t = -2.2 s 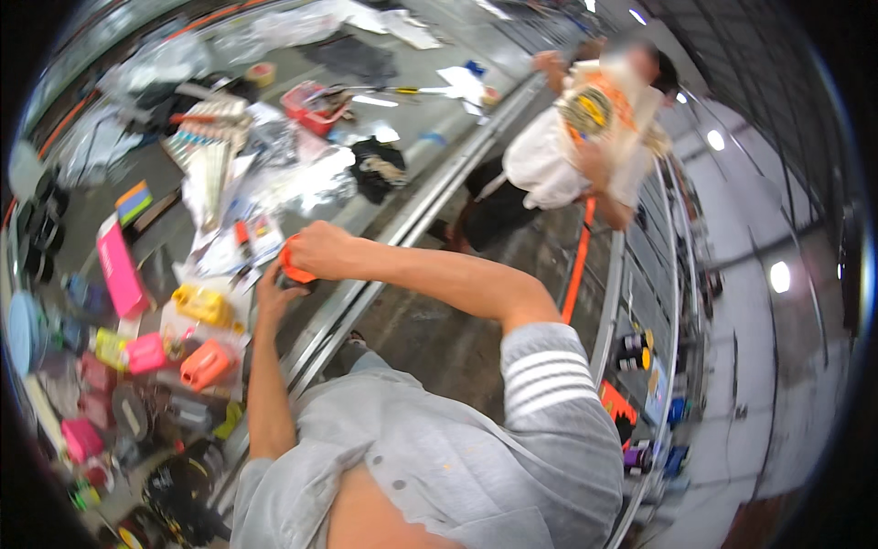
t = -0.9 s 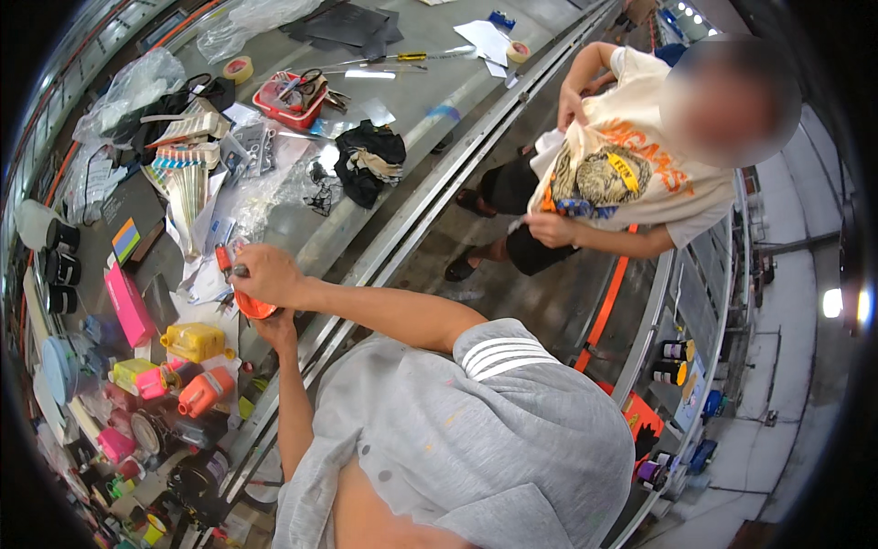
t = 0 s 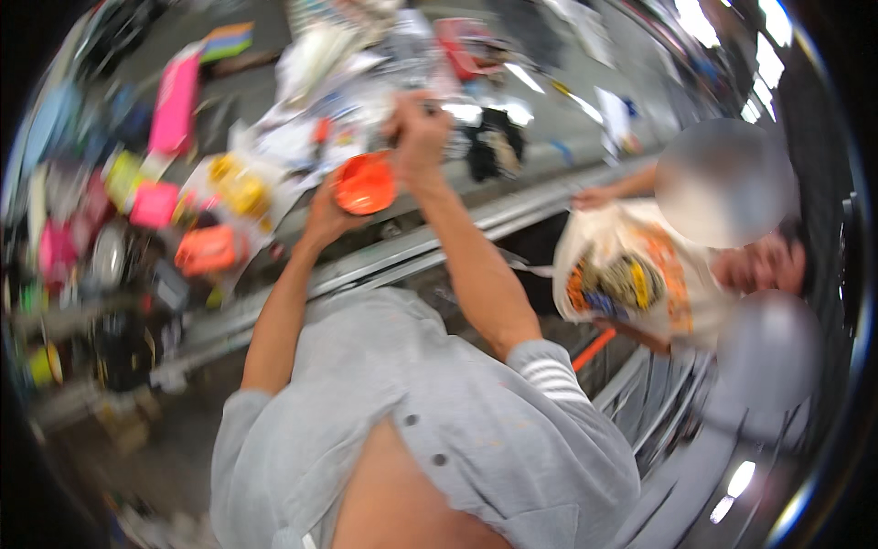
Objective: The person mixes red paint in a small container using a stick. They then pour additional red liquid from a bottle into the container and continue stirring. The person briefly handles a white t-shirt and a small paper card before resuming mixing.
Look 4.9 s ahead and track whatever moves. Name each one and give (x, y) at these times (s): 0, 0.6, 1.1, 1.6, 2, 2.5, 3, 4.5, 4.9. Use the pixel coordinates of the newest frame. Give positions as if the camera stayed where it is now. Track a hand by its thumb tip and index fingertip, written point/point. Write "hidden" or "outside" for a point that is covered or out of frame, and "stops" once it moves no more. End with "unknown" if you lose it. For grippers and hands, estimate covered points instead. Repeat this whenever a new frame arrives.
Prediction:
small black tub of orange-red paint: (364, 185) (390, 182) (371, 184) (368, 164) (361, 192) (356, 194) (348, 194) (365, 189) (351, 189)
dark-handled mixing spatula: (409, 130) (418, 141) (380, 155) (390, 117) (359, 153) (375, 137) (360, 164) (399, 132) (397, 121)
right hand: (394, 101)/(392, 117) (409, 101)/(420, 118) (369, 138)/(381, 154) (354, 127)/(363, 136) (333, 142)/(345, 156) (348, 139)/(363, 149) (342, 170)/(358, 174) (367, 122)/(372, 128) (363, 101)/(371, 118)

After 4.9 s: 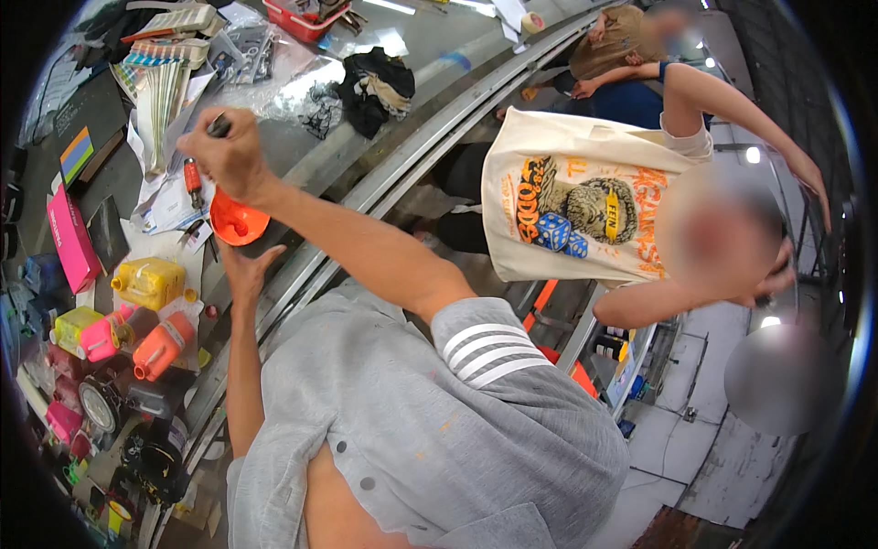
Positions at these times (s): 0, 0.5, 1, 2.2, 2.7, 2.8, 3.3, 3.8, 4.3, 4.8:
small black tub of orange-red paint: (240, 220) (228, 214) (212, 221) (210, 227) (245, 213) (249, 210) (248, 215) (264, 209) (252, 210) (262, 212)
dark-handled mixing spatula: (224, 148) (212, 144) (202, 175) (200, 185) (226, 206) (230, 178) (228, 209) (236, 174) (233, 142) (241, 169)
left hand: (270, 237)/(221, 209) (253, 232)/(224, 202) (233, 239)/(214, 214) (249, 237)/(217, 216) (269, 229)/(231, 192) (271, 230)/(232, 194) (274, 230)/(238, 194) (265, 241)/(233, 187) (275, 231)/(237, 193) (279, 238)/(238, 196)
right hand: (178, 155)/(197, 165) (177, 159)/(192, 161) (182, 184)/(200, 187) (184, 192)/(195, 194) (200, 203)/(219, 204) (204, 173)/(223, 177) (211, 185)/(224, 198) (235, 180)/(248, 175) (200, 160)/(200, 163) (211, 162)/(235, 171)

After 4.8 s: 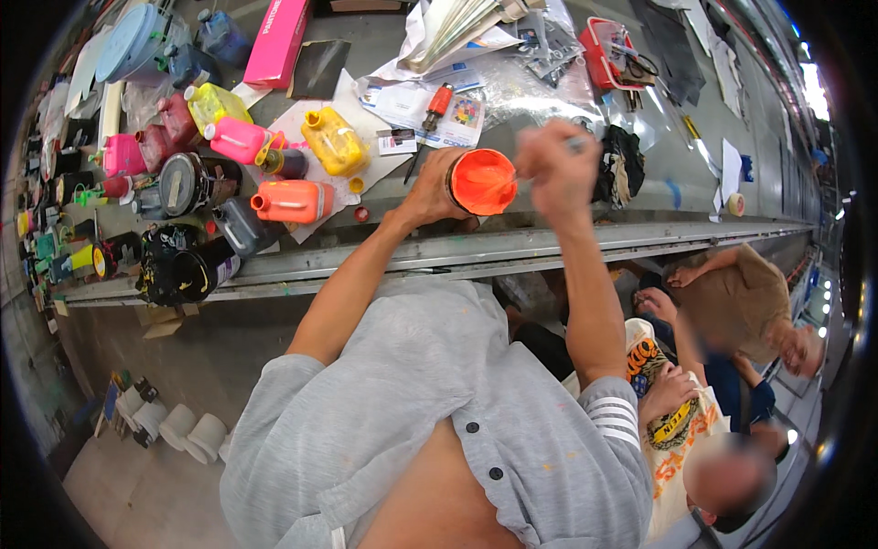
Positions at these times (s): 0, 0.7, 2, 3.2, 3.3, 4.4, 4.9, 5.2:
small black tub of orange-red paint: (480, 184) (476, 184) (481, 172) (489, 174) (490, 173) (496, 170) (486, 186) (485, 190)
dark-handled mixing spatula: (542, 162) (500, 187) (544, 145) (568, 141) (567, 146) (489, 179) (526, 164) (504, 157)
left hand: (473, 214)/(474, 155) (475, 219)/(475, 156) (487, 208)/(475, 147) (490, 208)/(476, 152) (492, 208)/(478, 152) (490, 212)/(480, 167) (477, 210)/(485, 157) (479, 225)/(500, 172)
right hand: (525, 130)/(536, 157) (485, 189)/(502, 188) (551, 114)/(542, 146) (594, 98)/(570, 125) (580, 103)/(561, 133) (462, 166)/(474, 179) (507, 138)/(510, 154) (485, 139)/(497, 147)

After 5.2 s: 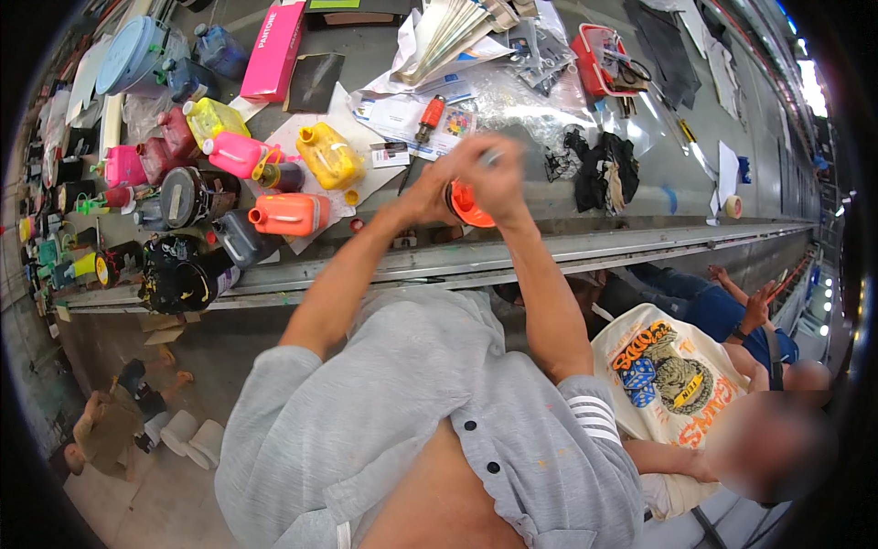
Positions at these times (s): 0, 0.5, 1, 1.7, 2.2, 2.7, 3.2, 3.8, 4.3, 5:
small black tub of orange-red paint: (472, 199) (465, 200) (464, 192) (475, 193) (468, 193) (472, 189) (468, 182) (475, 188) stops
dark-handled mixing spatula: (484, 167) (457, 184) (503, 151) (506, 152) (488, 159) (503, 180) (501, 153) (518, 182) (536, 214) (535, 226)
left hand: (468, 233)/(486, 181) (470, 229)/(461, 168) (465, 222)/(463, 165) (460, 231)/(455, 168) (471, 222)/(471, 169) (487, 204)/(466, 165) (463, 204)/(448, 152) (444, 226)/(437, 198) (408, 242)/(406, 235) (408, 239)/(408, 236)
right hand: (464, 151)/(477, 158) (427, 180)/(442, 191) (514, 106)/(521, 129) (483, 141)/(500, 159) (472, 136)/(491, 160) (490, 130)/(495, 151) (481, 125)/(496, 138) (532, 148)/(544, 151) (559, 202)/(559, 202) (541, 214)/(541, 216)

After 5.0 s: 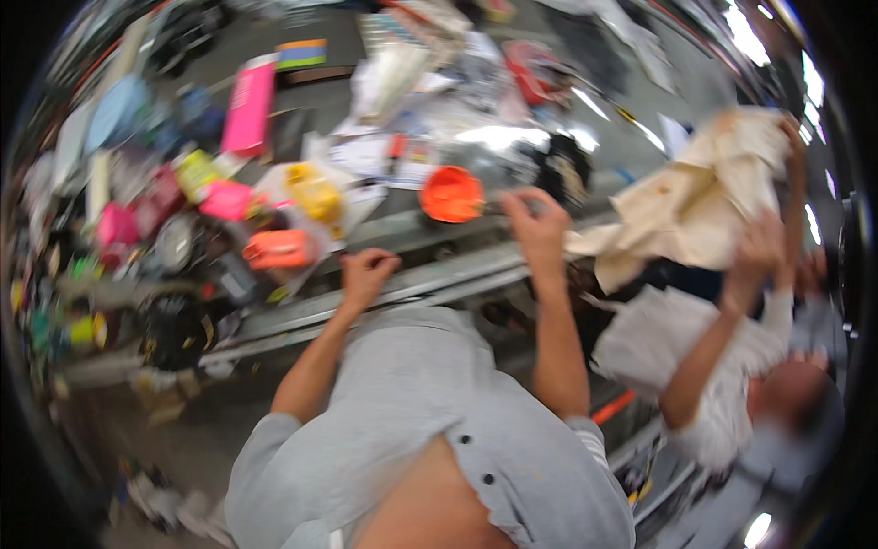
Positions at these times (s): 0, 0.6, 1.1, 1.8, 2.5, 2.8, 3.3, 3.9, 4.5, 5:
dark-handled mixing spatula: (502, 206) (457, 210) (457, 210) (457, 210) (457, 210) (457, 210) (457, 210) (457, 210) (453, 170) (459, 169)
small white paper card: hidden hidden hidden (660, 170) (657, 159) (635, 128) (473, 211) (493, 207) stops
left hand: (393, 261)/(392, 260) (377, 301)/(378, 288) (365, 290)/(366, 297) (377, 377)/(374, 380) (398, 358)/(387, 361) (416, 345)/(402, 338) (473, 285)/(462, 270) (494, 272)/(487, 256) (442, 152)/(425, 179) (448, 154)/(427, 183)
right hand: (505, 197)/(506, 201) (577, 167)/(562, 165) (512, 160)/(508, 175) (651, 169)/(652, 175) (660, 163)/(657, 166) (638, 134)/(639, 133) (485, 234)/(479, 227) (527, 198)/(517, 187) (473, 226)/(455, 220) (444, 225)/(431, 223)

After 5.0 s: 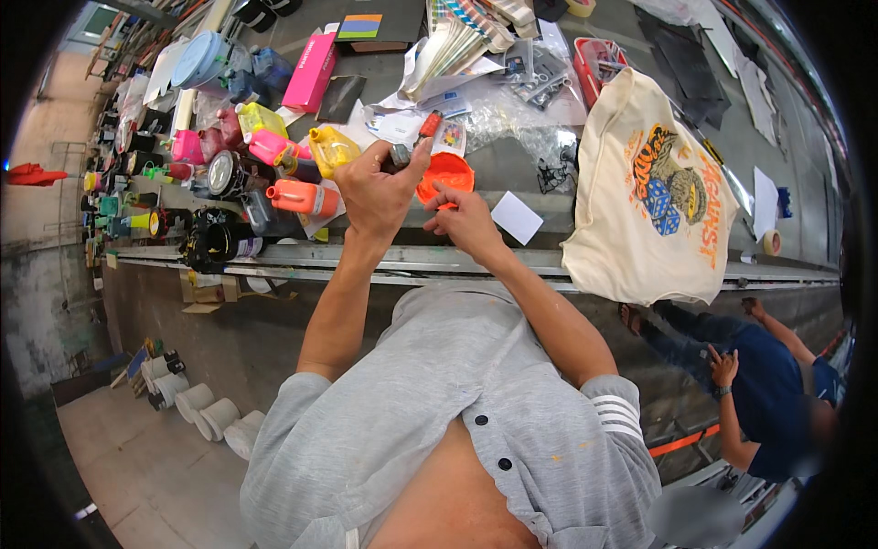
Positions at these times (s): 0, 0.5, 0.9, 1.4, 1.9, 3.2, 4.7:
dark-handled mixing spatula: (409, 161) (385, 175) stops
left hand: (424, 144)/(399, 169) (366, 162)/(364, 160) (457, 276)/(454, 265) (526, 269)/(513, 229) (521, 269)/(509, 233) (521, 271)/(509, 235) (505, 277)/(504, 269)
right hand: (440, 215)/(431, 210) (508, 229)/(499, 220) (553, 256)/(548, 247) (538, 230)/(536, 221) (505, 242)/(512, 223) (517, 223)/(519, 197) (578, 259)/(570, 252)

